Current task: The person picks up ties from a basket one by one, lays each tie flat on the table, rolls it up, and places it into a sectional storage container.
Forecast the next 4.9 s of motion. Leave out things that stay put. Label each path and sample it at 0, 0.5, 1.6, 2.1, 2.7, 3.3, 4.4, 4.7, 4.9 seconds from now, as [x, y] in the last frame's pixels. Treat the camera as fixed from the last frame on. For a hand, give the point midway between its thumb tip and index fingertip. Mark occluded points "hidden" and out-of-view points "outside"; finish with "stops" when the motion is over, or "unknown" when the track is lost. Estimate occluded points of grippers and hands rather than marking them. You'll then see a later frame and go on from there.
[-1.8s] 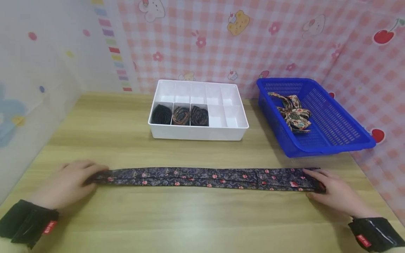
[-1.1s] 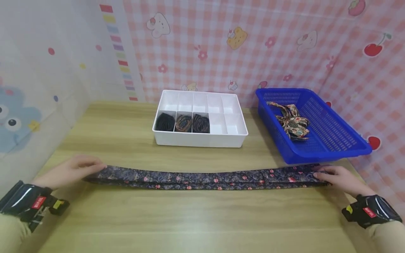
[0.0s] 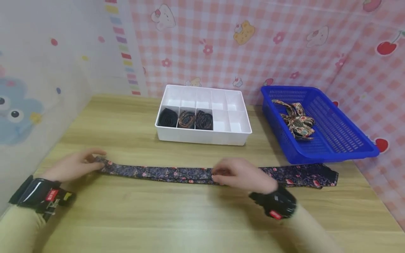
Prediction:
dark purple floral tie: [206, 176] [229, 177] [232, 177] [238, 178] [238, 178] [249, 177] [212, 178] [253, 176] [246, 175]
left hand: [112, 157] [137, 158] [132, 165] [154, 171] [152, 169] [171, 173] [181, 169] [179, 173] [174, 169]
right hand: [214, 173] [140, 163] [139, 169] [161, 169] [161, 171] [185, 170] [194, 167] [194, 168] [187, 168]

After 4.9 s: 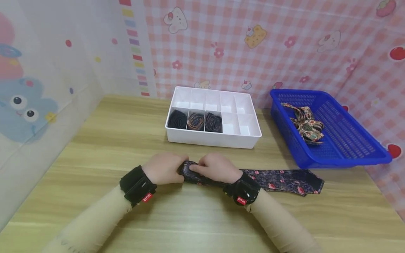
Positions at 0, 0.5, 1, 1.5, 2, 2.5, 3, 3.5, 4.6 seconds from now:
dark purple floral tie: [256, 179] [217, 177] [212, 174] [211, 175] [223, 174] [216, 174] [211, 171] [224, 170] [222, 170]
left hand: [184, 170] [197, 166] [192, 175] [198, 167] [212, 176] [200, 172] [202, 166] [217, 174] [212, 162]
right hand: [196, 170] [206, 167] [216, 170] [208, 164] [226, 166] [220, 170] [215, 164] [225, 168] [224, 161]

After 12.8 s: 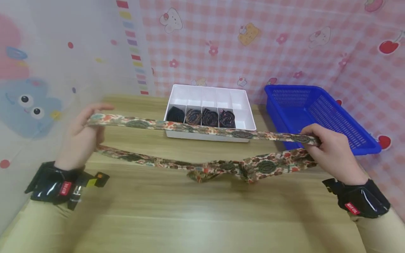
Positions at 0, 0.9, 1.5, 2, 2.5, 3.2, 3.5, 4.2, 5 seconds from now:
beige, green and red patterned tie: [215, 167] [209, 179] [207, 181] [201, 172] [202, 158] [207, 159] [192, 163] [193, 174] [202, 176]
left hand: [113, 112] [133, 148] [128, 170] [105, 154] [102, 150] [106, 167] [91, 155] unknown
right hand: [299, 135] [260, 128] [238, 173] [286, 168] [295, 167] [253, 185] [277, 165] [283, 171] [310, 167]

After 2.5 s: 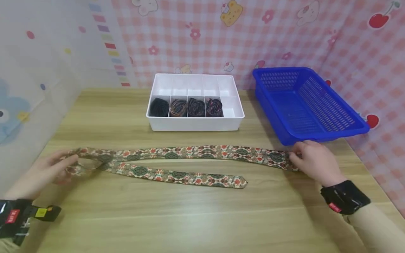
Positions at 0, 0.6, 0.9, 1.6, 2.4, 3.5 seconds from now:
beige, green and red patterned tie: [190, 153] [195, 153] [179, 159] [182, 169] [191, 170] [176, 169]
left hand: [81, 151] [87, 170] [67, 158] unknown
right hand: [285, 154] [243, 176] [267, 154] [274, 159] [300, 154] [270, 169]

